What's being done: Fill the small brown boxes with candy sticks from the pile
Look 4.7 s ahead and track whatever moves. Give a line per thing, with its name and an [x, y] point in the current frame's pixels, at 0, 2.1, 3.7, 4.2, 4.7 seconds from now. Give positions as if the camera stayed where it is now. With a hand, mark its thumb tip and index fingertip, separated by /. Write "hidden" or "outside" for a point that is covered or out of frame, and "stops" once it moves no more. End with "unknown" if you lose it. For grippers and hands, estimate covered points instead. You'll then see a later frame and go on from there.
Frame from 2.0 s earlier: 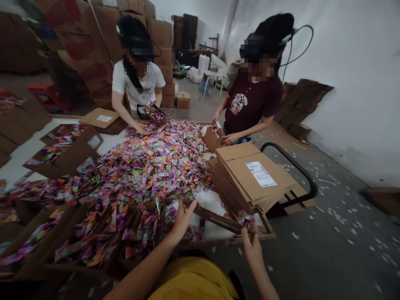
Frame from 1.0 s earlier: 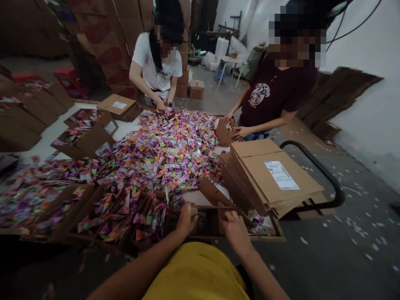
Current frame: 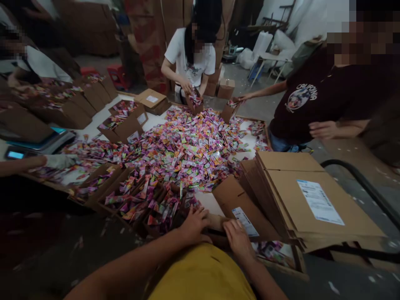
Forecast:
small brown box with label: [216, 228] [168, 155] [165, 155] [153, 156] [152, 158]
left hand: [211, 246]/[213, 225] [160, 156]/[154, 156] [159, 160]/[160, 160] [144, 159]/[148, 158] [146, 164]/[147, 164]

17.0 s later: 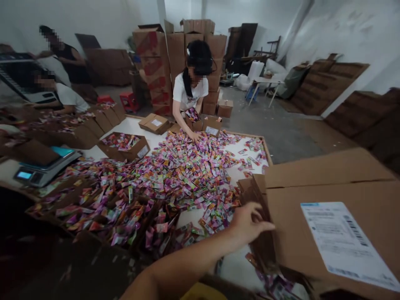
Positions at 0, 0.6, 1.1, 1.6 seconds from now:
small brown box with label: hidden [219, 249] [209, 252] [204, 250]
left hand: [272, 226]/[259, 206] [201, 228]/[197, 212] [197, 244]/[195, 230] [192, 241]/[197, 233]

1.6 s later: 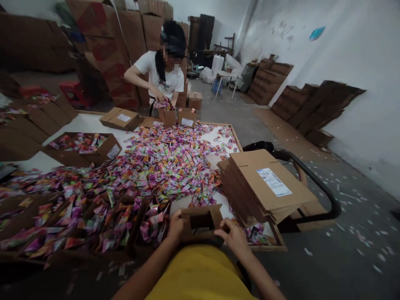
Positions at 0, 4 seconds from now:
small brown box with label: [201, 223] [196, 211]
left hand: [189, 220]/[192, 213] [183, 202]/[179, 197]
right hand: [217, 229]/[218, 229] [203, 207]/[197, 207]

